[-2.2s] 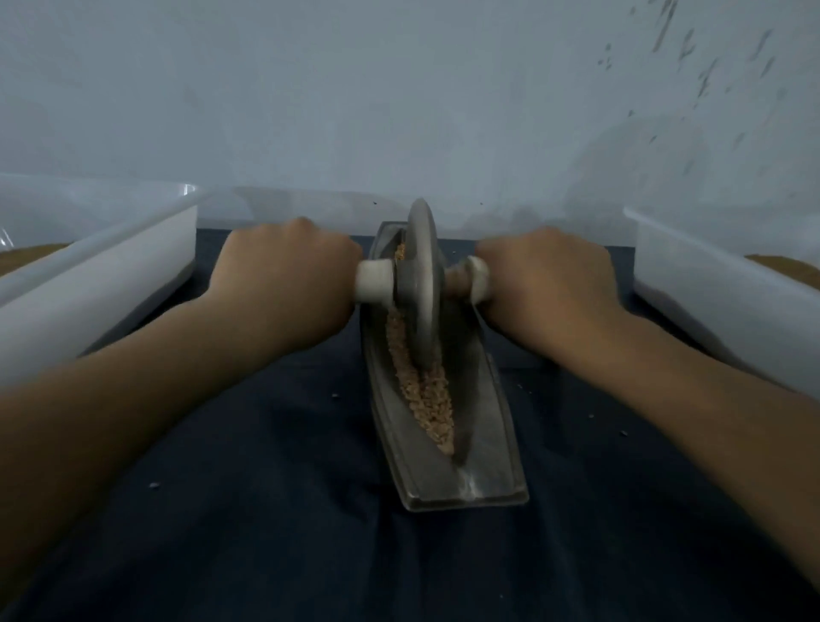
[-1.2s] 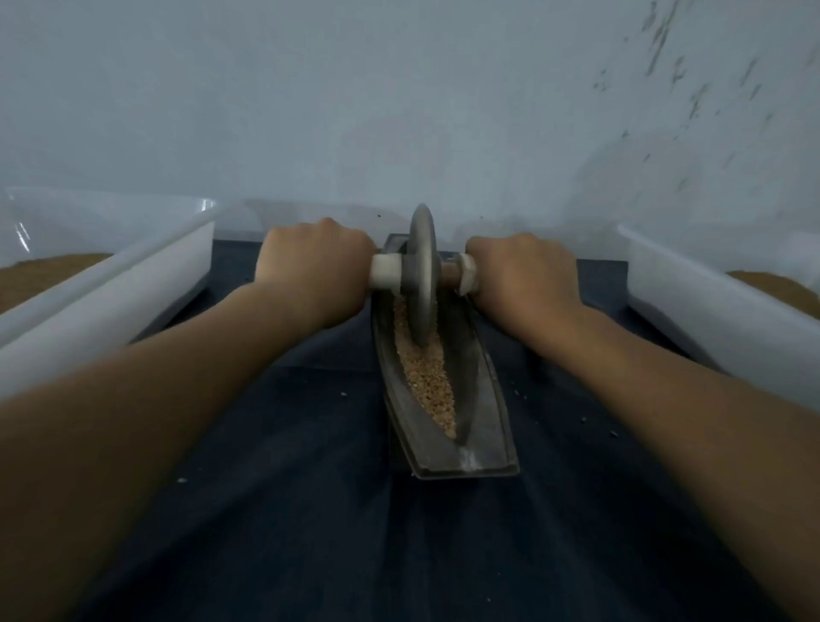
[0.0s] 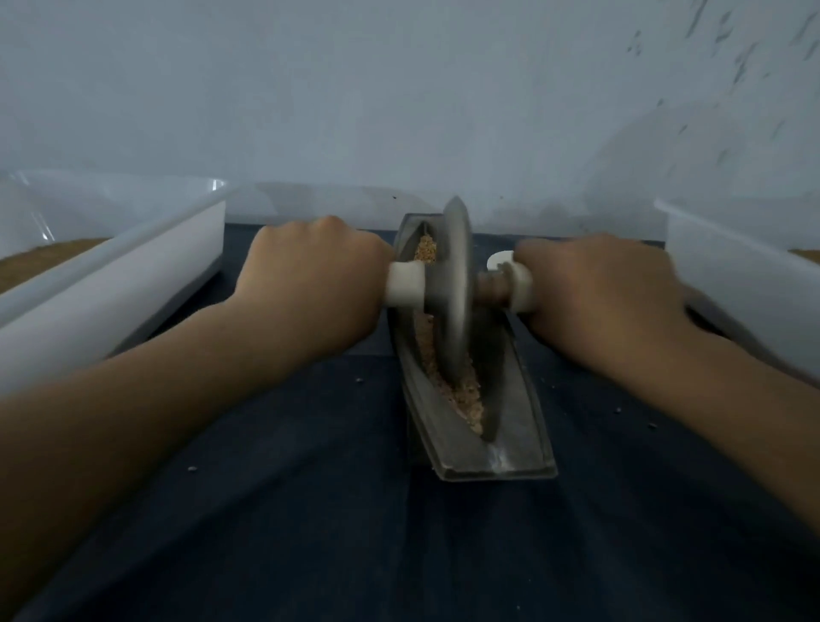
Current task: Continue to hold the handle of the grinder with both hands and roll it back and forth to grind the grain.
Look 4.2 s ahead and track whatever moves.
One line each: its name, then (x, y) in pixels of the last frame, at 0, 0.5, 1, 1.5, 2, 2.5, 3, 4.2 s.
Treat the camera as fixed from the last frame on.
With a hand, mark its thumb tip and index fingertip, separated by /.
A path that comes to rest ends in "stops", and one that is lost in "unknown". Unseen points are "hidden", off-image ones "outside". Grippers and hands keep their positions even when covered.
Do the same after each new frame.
metal grinding wheel with white-wrapped handles: (455, 287) (454, 296) (427, 238) (458, 284) (468, 295) (436, 240) (456, 288) (456, 275)
left hand: (356, 285)/(355, 281) (355, 313)/(352, 304) (357, 257)/(354, 245) (347, 280)/(346, 279) (355, 291)/(348, 285) (365, 247)/(360, 238) (353, 288)/(347, 280) (362, 265)/(364, 263)
right hand: (529, 288)/(540, 285) (543, 290)/(551, 285) (507, 233)/(498, 224) (534, 292)/(543, 287) (546, 309)/(556, 301) (492, 246)/(494, 239) (532, 300)/(542, 292) (517, 281)/(528, 276)

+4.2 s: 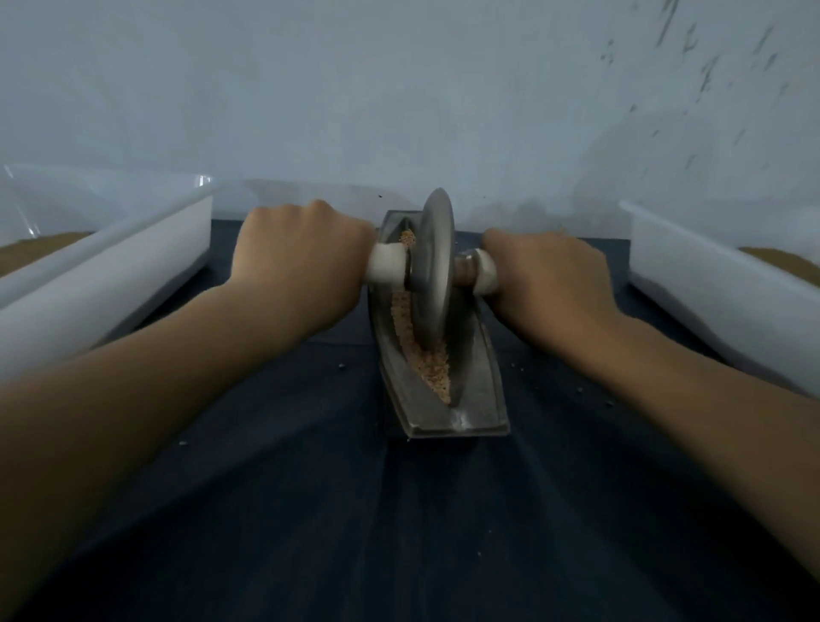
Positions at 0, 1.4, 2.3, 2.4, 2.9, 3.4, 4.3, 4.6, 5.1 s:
metal grinding wheel with white-wrapped handles: (433, 268) (418, 243) (424, 273) (436, 289) (409, 239) (421, 251) (410, 231) (432, 282) (406, 230)
left hand: (344, 258)/(346, 256) (350, 241)/(347, 238) (348, 278)/(342, 275) (341, 302)/(332, 290) (356, 249)/(349, 242) (349, 250)/(346, 246) (352, 242)/(348, 235) (346, 282)/(342, 279) (351, 237)/(346, 234)
right hand: (490, 274)/(499, 269) (480, 248)/(481, 241) (492, 270)/(495, 262) (518, 298)/(522, 285) (474, 229)/(465, 226) (483, 253)/(483, 245) (479, 222)/(471, 222) (505, 285)/(507, 277) (478, 223)/(466, 220)

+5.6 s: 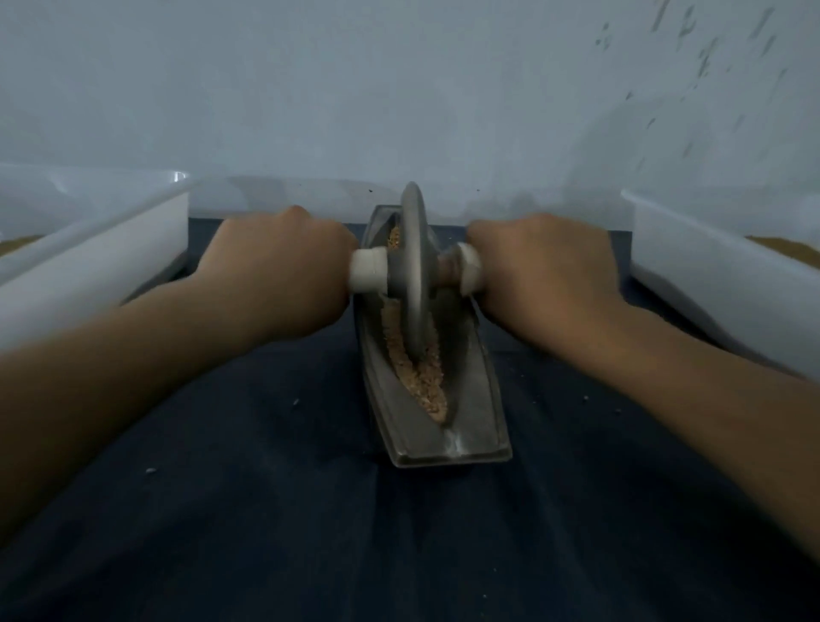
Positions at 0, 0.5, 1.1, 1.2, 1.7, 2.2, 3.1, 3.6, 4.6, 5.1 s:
metal grinding wheel with white-wrapped handles: (414, 271) (428, 289) (405, 252) (419, 286) (412, 230) (413, 266) (402, 225) (434, 279) (396, 227) (434, 286)
left hand: (335, 271)/(329, 264) (326, 287)/(323, 281) (332, 247)/(335, 249) (320, 290)/(313, 285) (334, 232)/(335, 224) (335, 271)/(329, 263) (333, 236)/(333, 229) (327, 275)/(326, 269) (332, 239)/(330, 232) (323, 277)/(327, 272)
right hand: (499, 274)/(499, 267) (511, 290)/(516, 281) (475, 251)/(473, 246) (508, 292)/(511, 282) (471, 236)/(464, 229) (485, 267)/(488, 260) (468, 222)/(464, 217) (502, 282)/(505, 276) (465, 214)/(458, 211) (519, 306)/(516, 291)

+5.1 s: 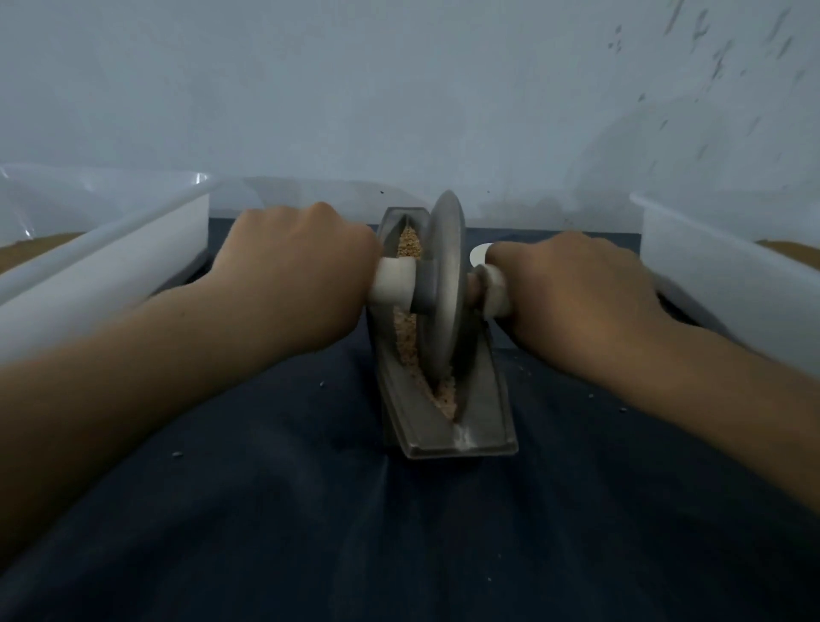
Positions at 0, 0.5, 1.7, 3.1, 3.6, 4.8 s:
metal grinding wheel with white-wrapped handles: (443, 286) (433, 272) (412, 231) (424, 231) (436, 288) (428, 269)
left hand: (337, 276)/(341, 271) (340, 270)/(344, 262) (346, 240)/(345, 233) (346, 226)/(349, 225) (323, 297)/(325, 289) (333, 264)/(335, 258)
right hand: (525, 306)/(523, 291) (499, 278)/(502, 272) (480, 225)/(472, 222) (490, 243)/(486, 233) (535, 307)/(535, 288) (507, 273)/(508, 266)

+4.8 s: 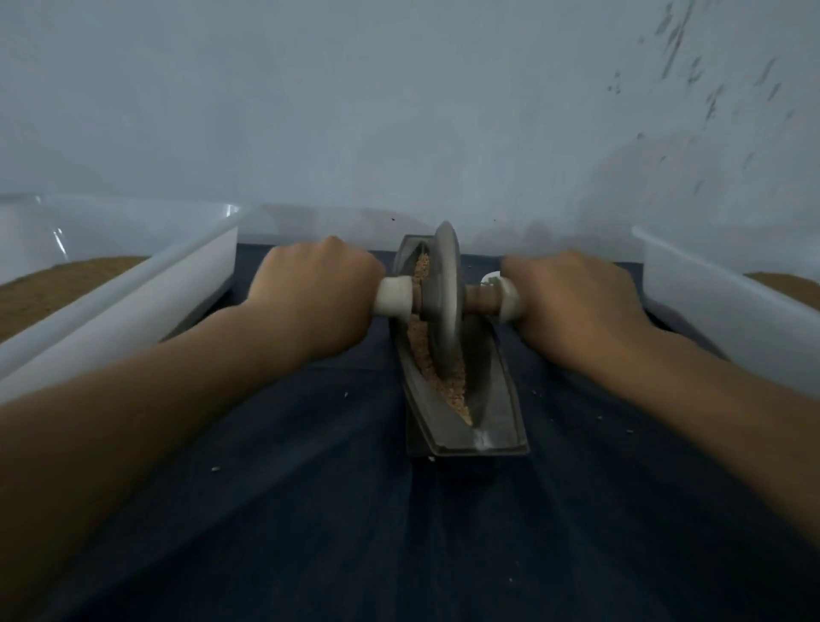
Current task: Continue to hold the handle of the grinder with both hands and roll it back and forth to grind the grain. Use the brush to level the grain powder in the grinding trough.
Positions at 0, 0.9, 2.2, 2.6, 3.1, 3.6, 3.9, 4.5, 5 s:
metal grinding wheel with white-wrapped handles: (445, 298) (456, 317) (454, 310) (433, 268) (447, 312) (424, 275) (408, 267) (307, 213) (288, 210)
small orange-handled brush: hidden hidden hidden hidden hidden hidden (551, 318) (545, 297) (464, 138)
left hand: (356, 291)/(358, 286) (350, 316)/(352, 311) (363, 310)/(360, 303) (369, 271)/(367, 270) (354, 316)/(353, 314) (354, 287)/(356, 288) (363, 294)/(357, 301) (327, 279)/(316, 280) (318, 275)/(309, 279)
right hand: (519, 302)/(521, 296) (538, 335)/(539, 319) (527, 315)/(529, 305) (488, 270)/(487, 256) (527, 320)/(527, 308) (487, 278)/(480, 263) (563, 190)/(566, 164) (555, 309)/(573, 313) (478, 126)/(474, 129)

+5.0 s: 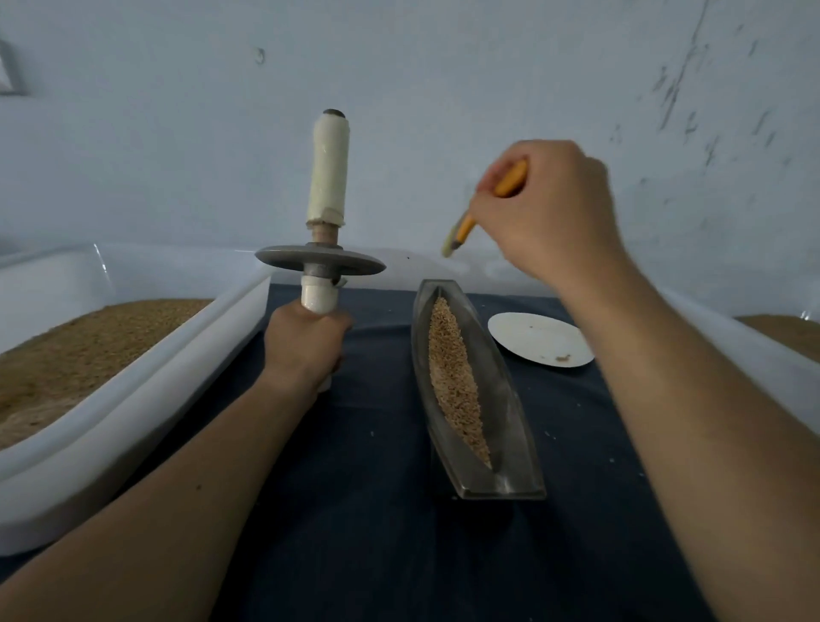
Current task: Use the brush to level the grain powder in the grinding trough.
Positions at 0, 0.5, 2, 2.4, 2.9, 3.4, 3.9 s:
metal grinding wheel with white-wrapped handles: (320, 260) (332, 259) (338, 260) (341, 260) (342, 260) (347, 261) (362, 266)
small orange-handled brush: (482, 208) (466, 267) (452, 302) (456, 307) (461, 317) (467, 329) (476, 338)
left hand: (345, 318)/(336, 322) (354, 319)/(344, 318) (359, 318)/(345, 317) (362, 318)/(348, 316) (362, 319)/(348, 317) (365, 320)/(351, 320) (374, 324)/(356, 325)
right hand: (493, 196)/(489, 198) (470, 252)/(466, 261) (451, 256)/(464, 282) (450, 252)/(467, 281) unknown

